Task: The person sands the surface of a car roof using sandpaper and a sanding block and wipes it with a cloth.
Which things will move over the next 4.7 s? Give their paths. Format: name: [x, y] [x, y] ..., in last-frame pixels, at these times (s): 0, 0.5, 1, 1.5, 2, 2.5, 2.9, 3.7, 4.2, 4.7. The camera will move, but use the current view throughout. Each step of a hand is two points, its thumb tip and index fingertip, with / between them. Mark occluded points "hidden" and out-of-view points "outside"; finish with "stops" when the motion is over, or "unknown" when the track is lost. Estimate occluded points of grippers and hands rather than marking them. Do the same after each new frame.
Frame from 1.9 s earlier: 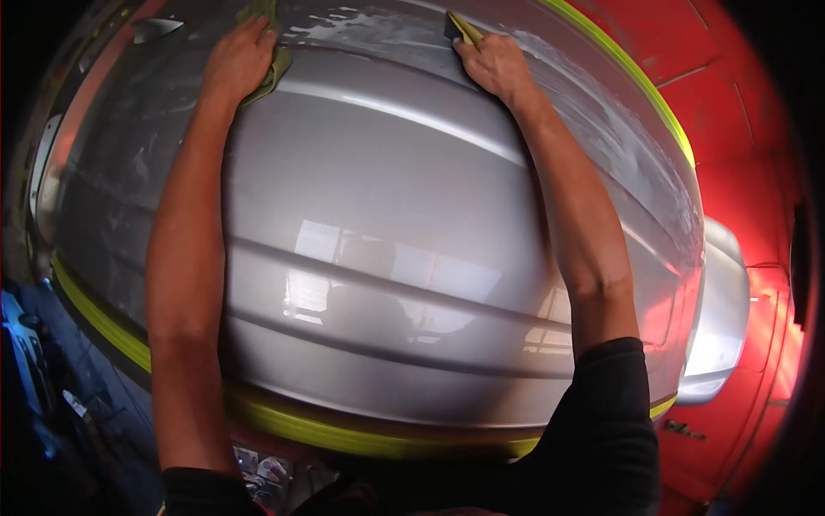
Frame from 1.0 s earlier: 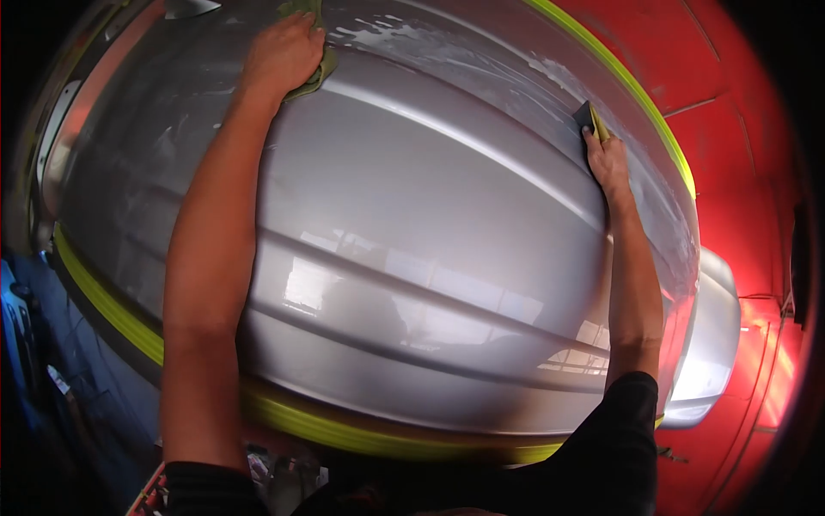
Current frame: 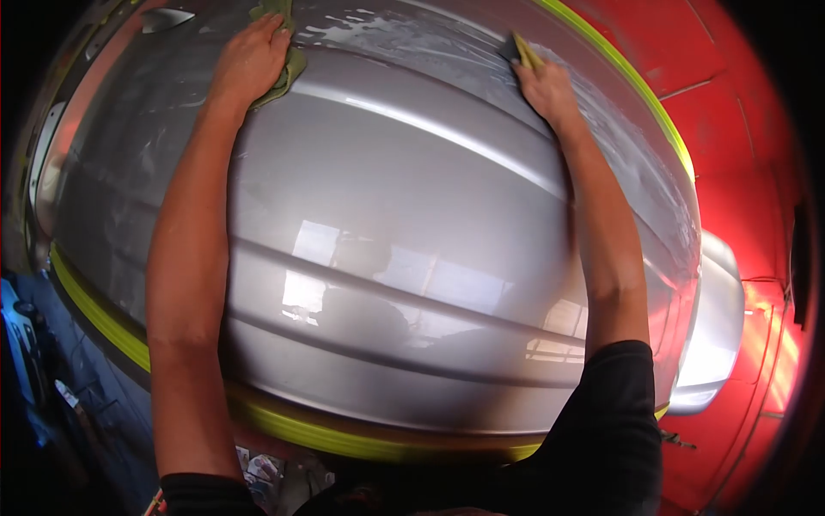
yellow sanding block with dark sandpaper: [525, 54] [517, 49] [457, 20] [462, 25] [588, 109] [547, 67] [502, 41] [521, 57] [576, 89] [599, 103]
right hand: [514, 64]/[521, 65] [515, 62]/[520, 69] [454, 37]/[461, 40] [461, 40]/[464, 42] [577, 109]/[581, 101] [537, 71]/[543, 72] [496, 51]/[506, 50] [511, 63]/[517, 57] [567, 93]/[571, 95] [586, 103]/[595, 113]

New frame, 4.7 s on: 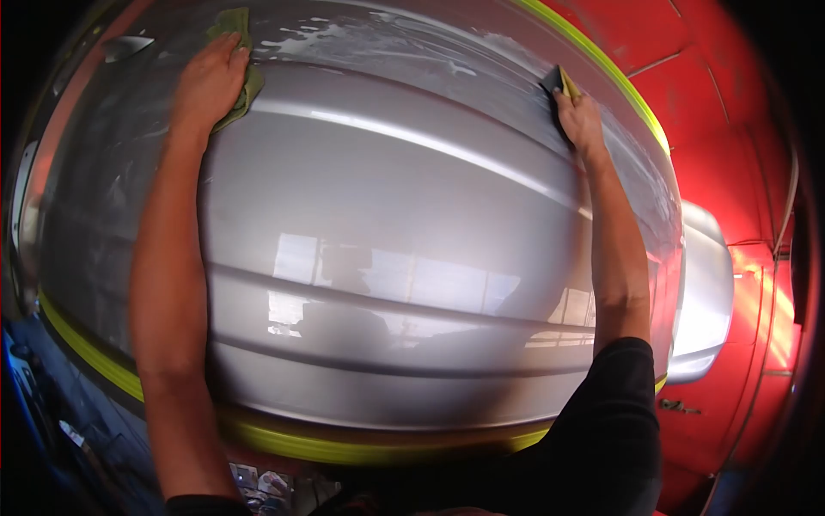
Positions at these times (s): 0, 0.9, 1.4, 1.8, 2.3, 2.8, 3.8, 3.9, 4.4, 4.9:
yellow sanding block with dark sandpaper: [563, 86] [390, 16] [462, 47] [520, 88] [533, 89] [400, 37] [381, 21] [418, 53] [369, 69] [335, 63]
right hand: [550, 88]/[560, 97] [377, 31]/[390, 30] [448, 61]/[454, 45] [501, 90]/[503, 63] [522, 96]/[527, 76] [395, 51]/[398, 34] [381, 41]/[392, 34] [408, 66]/[410, 44] [360, 81]/[350, 60] [326, 81]/[330, 59]

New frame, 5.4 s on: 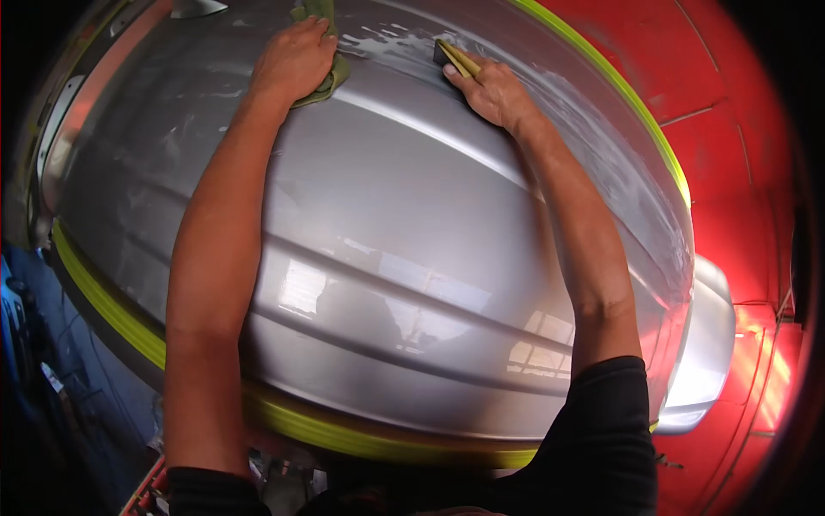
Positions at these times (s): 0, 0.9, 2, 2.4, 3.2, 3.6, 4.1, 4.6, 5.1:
green cloth: [327, 57] [329, 58] [614, 180] [356, 39] stops
yellow sanding block with dark sandpaper: [455, 59] [452, 34] [648, 226] [609, 173] [528, 81] [632, 165] [553, 112] [516, 99] [578, 142]
left hand: [330, 33]/[322, 17] [334, 40]/[322, 17] [621, 187]/[618, 162] [365, 27]/[355, 11] stops
right hand: [452, 75]/[458, 56] [447, 44]/[455, 34] [645, 226]/[650, 216] [603, 175]/[613, 174] [529, 95]/[532, 88] [627, 170]/[627, 177] [555, 123]/[563, 109] [519, 112]/[529, 96] [576, 156]/[580, 153]

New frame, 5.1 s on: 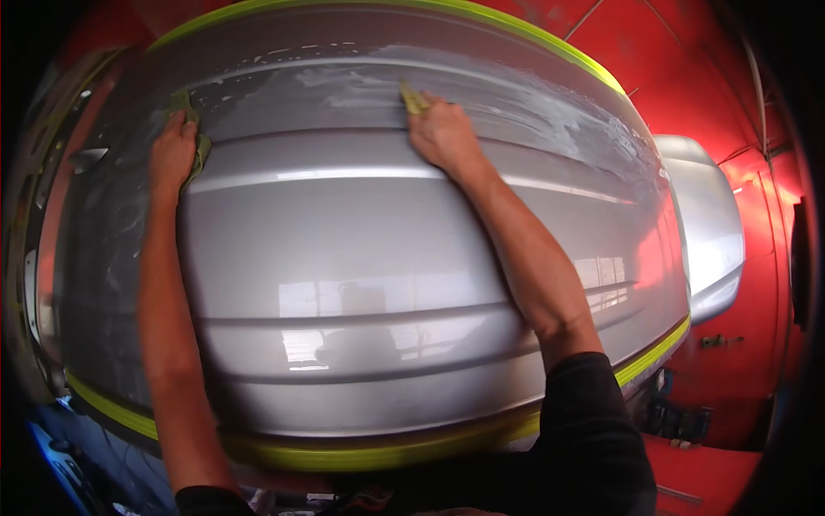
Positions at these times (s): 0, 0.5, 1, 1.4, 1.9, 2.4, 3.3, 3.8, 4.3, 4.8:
green cloth: [193, 138] [193, 139] [191, 141] [190, 137] [191, 139] [191, 137] [188, 139] [180, 145] stops
yellow sanding block with dark sandpaper: [412, 99] [579, 140] [390, 117] [400, 130] [537, 141] [355, 114] [468, 75] [525, 88] [466, 83] [494, 101]
left hand: [190, 120]/[181, 110] [189, 121]/[180, 111] [187, 121]/[180, 112] [189, 120]/[179, 110] [188, 123]/[180, 114] [187, 125]/[177, 114] [187, 131]/[176, 118] [176, 140]/[167, 129] stops
right hand: [415, 113]/[423, 107] [572, 148]/[583, 154] [404, 133]/[399, 115] [405, 147]/[410, 144] [536, 156]/[541, 158] [364, 129]/[352, 104] [462, 87]/[474, 89] [524, 99]/[531, 104] [466, 101]/[472, 100] [497, 116]/[503, 113]

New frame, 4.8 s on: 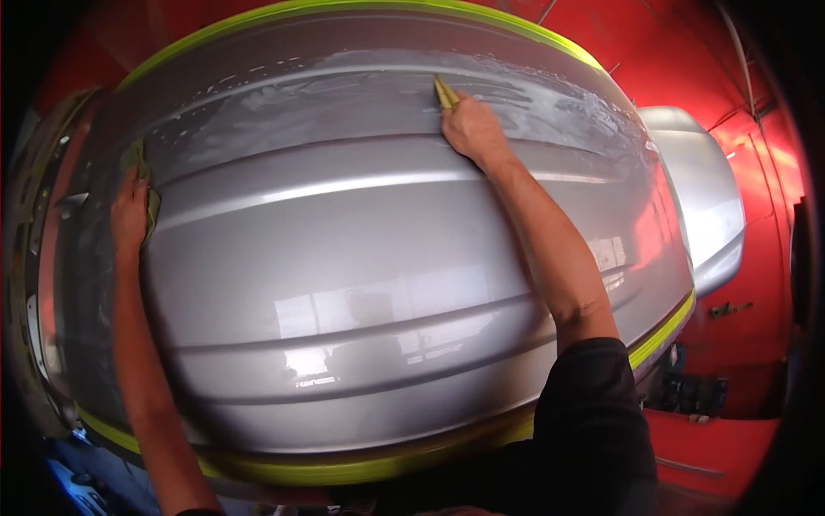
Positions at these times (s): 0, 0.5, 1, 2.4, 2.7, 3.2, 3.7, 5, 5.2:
green cloth: [146, 190] [179, 166] [423, 96] [127, 216] stops
yellow sanding block with dark sandpaper: [445, 93] [534, 102] [529, 102] [403, 80] [327, 79] [303, 85] [245, 96] [250, 94] [271, 94]
left hand: [141, 177]/[134, 165] [186, 147]/[170, 134] [426, 97]/[413, 76] [119, 205]/[110, 196] stops
right hand: [449, 108]/[458, 104] [526, 107]/[535, 116] [524, 107]/[531, 109] [395, 92]/[402, 73] [315, 88]/[328, 69] [297, 97]/[302, 79] [239, 108]/[251, 95] [244, 110]/[251, 95] [267, 107]/[264, 89]

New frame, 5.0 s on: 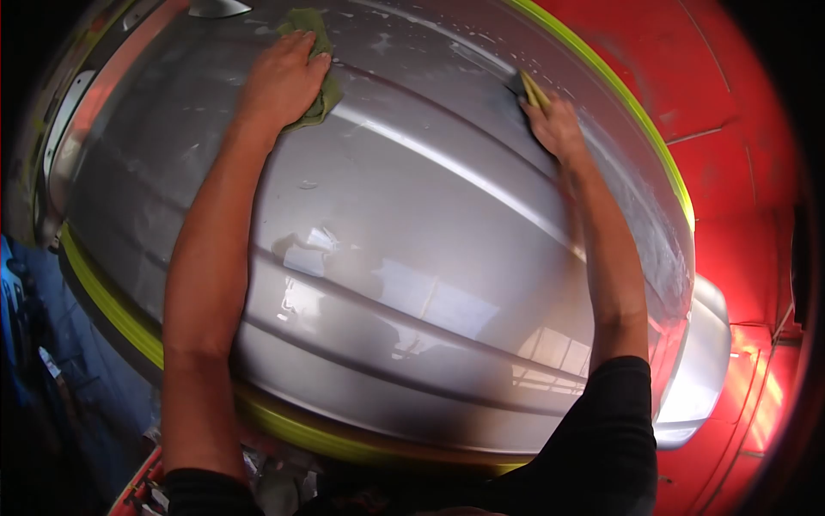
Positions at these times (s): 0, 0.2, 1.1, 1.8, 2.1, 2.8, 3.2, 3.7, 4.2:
yellow sanding block with dark sandpaper: [531, 90] [544, 107] [538, 107] [533, 84] [557, 112] [577, 110] [593, 121] [587, 110] [543, 79]
right hand: [520, 98]/[524, 88] [536, 114]/[537, 94] [528, 111]/[535, 102] [523, 95]/[528, 84] [552, 120]/[555, 99] [562, 111]/[569, 94] [581, 123]/[590, 128] [578, 114]/[586, 118] [538, 85]/[550, 78]

